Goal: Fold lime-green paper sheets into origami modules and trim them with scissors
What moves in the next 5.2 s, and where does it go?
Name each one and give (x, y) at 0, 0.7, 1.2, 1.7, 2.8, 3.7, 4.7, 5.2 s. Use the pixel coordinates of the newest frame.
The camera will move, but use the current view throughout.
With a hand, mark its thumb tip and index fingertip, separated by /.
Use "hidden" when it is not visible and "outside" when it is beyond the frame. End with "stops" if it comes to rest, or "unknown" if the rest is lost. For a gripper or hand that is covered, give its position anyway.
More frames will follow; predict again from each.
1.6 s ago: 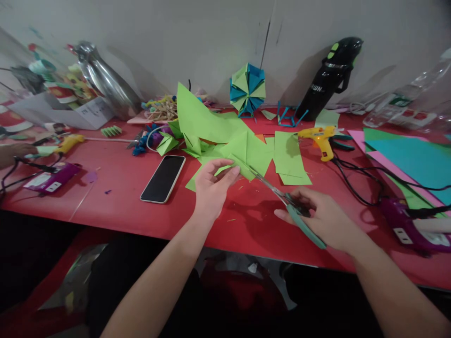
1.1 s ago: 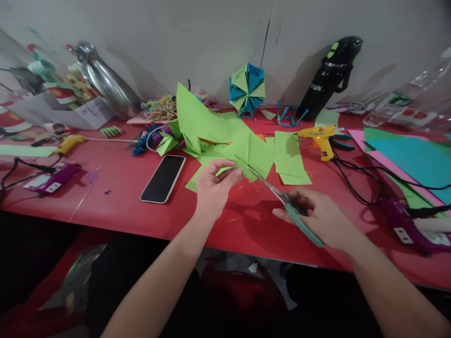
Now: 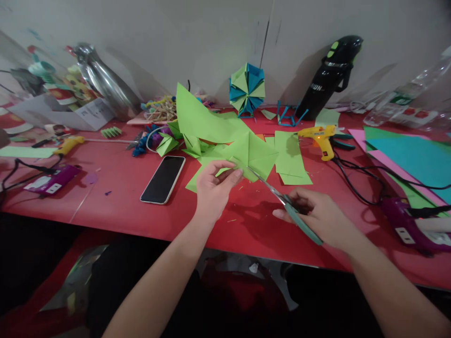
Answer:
lime-green folded origami module: (252, 157) (253, 157) (254, 157) (254, 156) (259, 159) stops
left hand: (241, 172)/(232, 168) (242, 172)/(231, 165) (243, 172)/(232, 165) (242, 173)/(230, 164) (248, 177)/(236, 168) stops

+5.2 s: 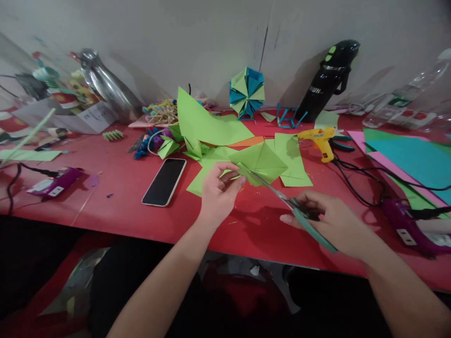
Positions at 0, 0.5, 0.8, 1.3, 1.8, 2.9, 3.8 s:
green-handled scissors: (290, 204) (292, 204) (291, 203) (288, 203) (287, 203) (311, 189) (331, 197)
lime-green folded origami module: (260, 163) (262, 165) (266, 167) (269, 168) (269, 168) (236, 179) (260, 204)
left hand: (247, 179)/(236, 173) (248, 180)/(237, 173) (254, 183)/(242, 174) (254, 184)/(243, 176) (254, 185)/(243, 178) (228, 184)/(226, 169) (254, 195)/(257, 181)
right hand: (282, 218)/(299, 217) (284, 220)/(298, 215) (282, 218)/(298, 216) (280, 219)/(298, 216) (278, 218)/(299, 216) (316, 198)/(321, 195) (273, 201)/(272, 191)

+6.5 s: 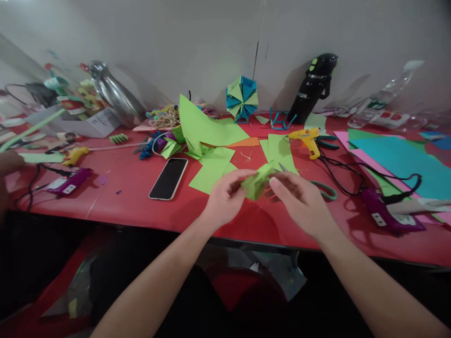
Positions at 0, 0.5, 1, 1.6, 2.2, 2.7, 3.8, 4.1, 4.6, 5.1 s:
lime-green folded origami module: (258, 181) (267, 184) (264, 187) (261, 182) (259, 183) (264, 184) (266, 191) (267, 190) (269, 189) (266, 182)
left hand: (251, 187)/(257, 175) (266, 195)/(261, 180) (261, 194)/(258, 177) (253, 190)/(257, 178) (245, 187)/(255, 177) (260, 197)/(258, 174) (256, 179)/(254, 180) (263, 184)/(264, 182) (264, 186)/(268, 184) (258, 179)/(261, 177)
right hand: (269, 182)/(267, 181) (265, 186)/(265, 184) (268, 185)/(272, 184) (264, 188)/(270, 182) (265, 193)/(261, 174) (279, 186)/(264, 178) (273, 181)/(274, 195) (271, 180)/(272, 191) (271, 179)/(275, 187) (273, 182)/(274, 181)

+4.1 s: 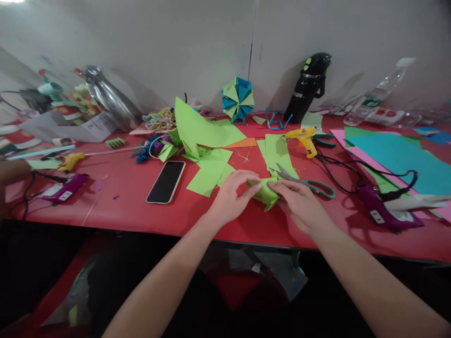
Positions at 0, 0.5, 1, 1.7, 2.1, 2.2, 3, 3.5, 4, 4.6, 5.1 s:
lime-green folded origami module: (265, 192) (267, 191) (263, 183) (266, 185) (270, 185) (270, 185) (269, 190) (267, 190) (258, 188) (257, 184) (257, 184)
left hand: (261, 186)/(262, 183) (261, 187)/(266, 185) (256, 181)/(258, 178) (259, 186)/(266, 185) (261, 186)/(265, 187) (260, 186)/(265, 186) (262, 188)/(266, 182) (260, 187)/(268, 183) (251, 184)/(253, 180) (248, 181)/(248, 181) (245, 181)/(246, 182)
right hand: (268, 181)/(270, 192) (268, 180)/(273, 188) (271, 183)/(271, 182) (272, 191)/(270, 184) (274, 188)/(271, 187) (273, 188)/(270, 186) (272, 188)/(271, 182) (273, 185)/(271, 185) stops

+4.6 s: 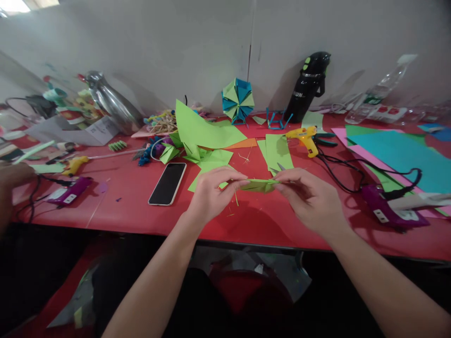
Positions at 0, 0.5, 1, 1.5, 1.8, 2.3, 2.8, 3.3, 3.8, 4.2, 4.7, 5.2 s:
lime-green folded origami module: (259, 185) (258, 185) (257, 187) (258, 185) (255, 189) (259, 196) (257, 187) (266, 199) (259, 182) (257, 184) (256, 188) (256, 194)
left hand: (249, 181)/(249, 182) (246, 182)/(247, 183) (241, 181)/(246, 186) (245, 184)/(248, 175) (242, 181)/(243, 184) (259, 195)/(260, 190) (248, 181)/(241, 182) (259, 201)/(258, 187) (257, 190)/(257, 185) (261, 195)/(261, 184) (252, 186)/(258, 189) (253, 198)/(256, 198)
right hand: (278, 186)/(275, 185) (277, 187)/(275, 185) (275, 187)/(273, 187) (278, 185)/(275, 185) (273, 189)/(271, 189) (271, 192)/(265, 191) (267, 188)/(268, 180) (270, 196)/(263, 194) (278, 191)/(274, 181) (275, 191)/(270, 185) (276, 191)/(266, 188) (272, 195)/(266, 190)

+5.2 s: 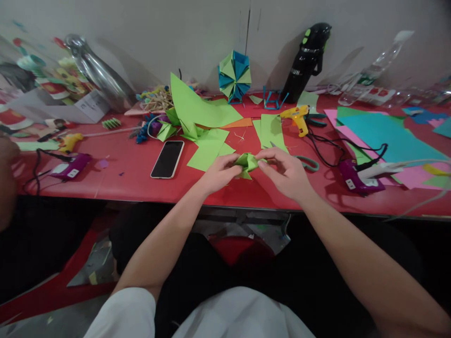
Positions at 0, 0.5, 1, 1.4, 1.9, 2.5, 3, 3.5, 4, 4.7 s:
left hand: (244, 168)/(247, 169) (243, 154)/(242, 158) (246, 164)/(245, 165) (245, 164)/(246, 164) (240, 171)/(240, 174) (243, 173)/(243, 169) (247, 173)/(247, 168) stops
right hand: (260, 164)/(256, 160) (260, 159)/(258, 159) (257, 161)/(255, 159) (253, 164)/(251, 158) (255, 168)/(245, 164) (255, 167)/(253, 162) (255, 167)/(256, 166) stops

